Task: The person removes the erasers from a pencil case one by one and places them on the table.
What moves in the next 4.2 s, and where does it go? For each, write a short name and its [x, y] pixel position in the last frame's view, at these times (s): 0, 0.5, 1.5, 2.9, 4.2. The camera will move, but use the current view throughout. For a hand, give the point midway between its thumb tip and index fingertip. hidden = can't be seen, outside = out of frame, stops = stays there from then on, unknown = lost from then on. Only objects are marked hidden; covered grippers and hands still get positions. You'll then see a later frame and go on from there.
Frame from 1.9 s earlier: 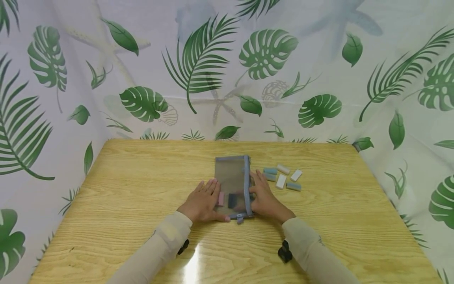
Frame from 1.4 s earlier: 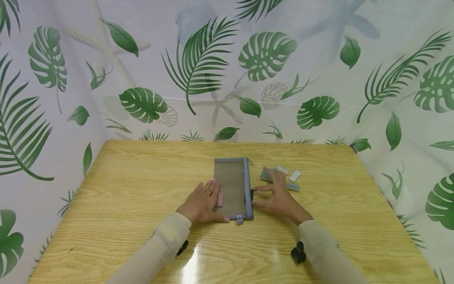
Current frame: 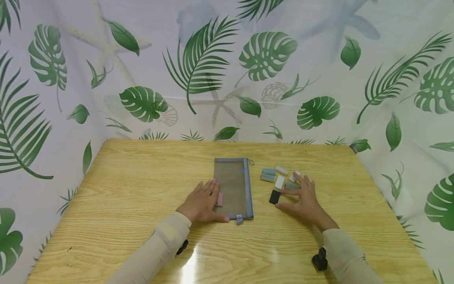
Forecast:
right hand: [282, 194] [277, 190] [248, 195] [235, 187] [238, 190]

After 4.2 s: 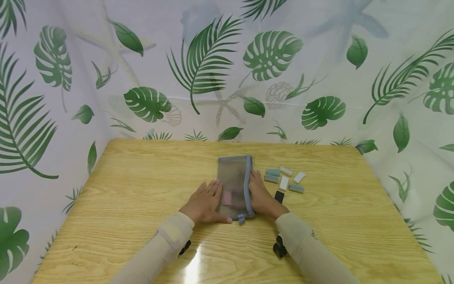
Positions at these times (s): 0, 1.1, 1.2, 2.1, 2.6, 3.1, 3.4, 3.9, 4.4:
pink eraser: [227, 198] [271, 192] [275, 192] [291, 200] [291, 200] [291, 200] [291, 200] [291, 200] hidden
right hand: [242, 190] [278, 189] [282, 189] [296, 197] [296, 197] [305, 184] [305, 158] [284, 143] [266, 151]

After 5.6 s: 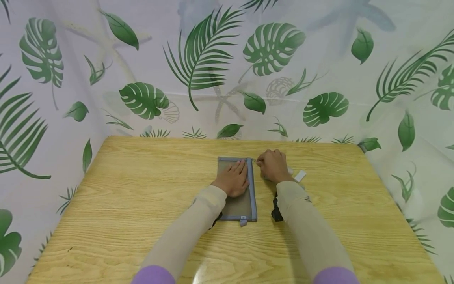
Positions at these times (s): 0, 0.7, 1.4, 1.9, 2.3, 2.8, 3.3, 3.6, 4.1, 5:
right hand: [261, 159] [260, 160] [259, 163] [261, 166] [261, 168] [263, 172] [263, 175] [263, 174] [262, 174] [265, 177]

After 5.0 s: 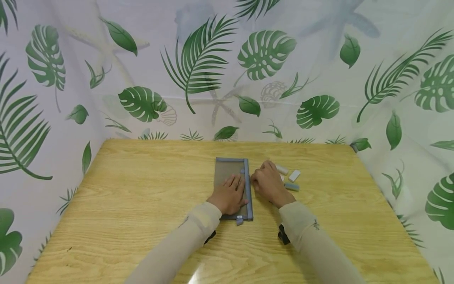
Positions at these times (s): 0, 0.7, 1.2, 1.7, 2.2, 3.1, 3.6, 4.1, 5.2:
right hand: [260, 178] [260, 182] [260, 185] [260, 187] [261, 190] [260, 190] [260, 190] [260, 192] [263, 204]

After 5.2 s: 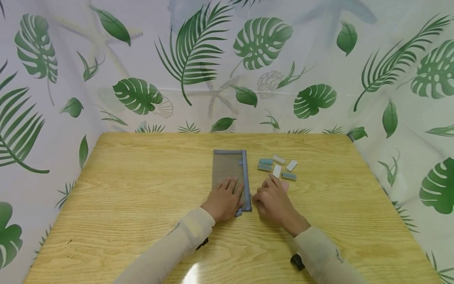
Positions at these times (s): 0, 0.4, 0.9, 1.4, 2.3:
right hand: [260, 195] [261, 201] [262, 207] stops

